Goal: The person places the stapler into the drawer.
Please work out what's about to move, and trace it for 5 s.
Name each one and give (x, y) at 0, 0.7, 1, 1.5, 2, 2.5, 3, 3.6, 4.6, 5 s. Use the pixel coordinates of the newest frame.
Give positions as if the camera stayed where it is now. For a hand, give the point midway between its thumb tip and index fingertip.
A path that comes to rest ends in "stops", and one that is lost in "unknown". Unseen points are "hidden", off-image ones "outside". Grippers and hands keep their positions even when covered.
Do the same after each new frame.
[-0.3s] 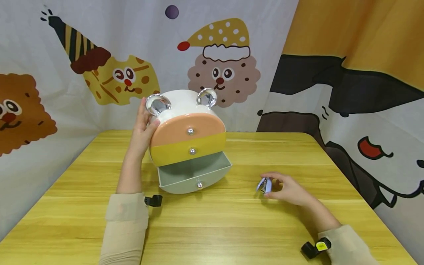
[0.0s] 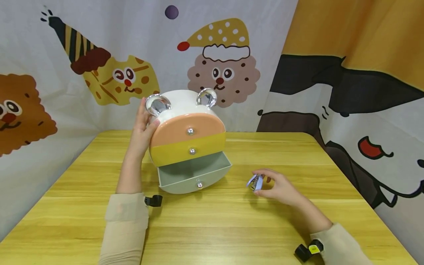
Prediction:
small lavender stapler: (255, 183) (233, 170) (223, 164) (209, 161) (204, 163) (194, 173) (194, 173) (194, 173) (194, 173) hidden
gray-green drawer with silver knob: (195, 178) (195, 178) (195, 178) (195, 178) (195, 178) (195, 178) (195, 178) (195, 178) (194, 173) (192, 169)
right hand: (255, 183) (233, 171) (222, 164) (207, 161) (203, 164) (204, 162) (205, 170) (202, 185) (198, 182) (195, 175)

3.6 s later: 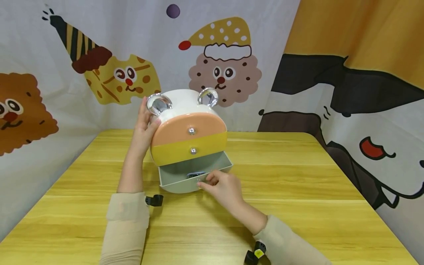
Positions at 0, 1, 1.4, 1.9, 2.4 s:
gray-green drawer with silver knob: (196, 177) (195, 173) (193, 168) (191, 164) (191, 164)
right hand: (203, 185) (199, 182) (196, 175) (194, 170) (194, 169)

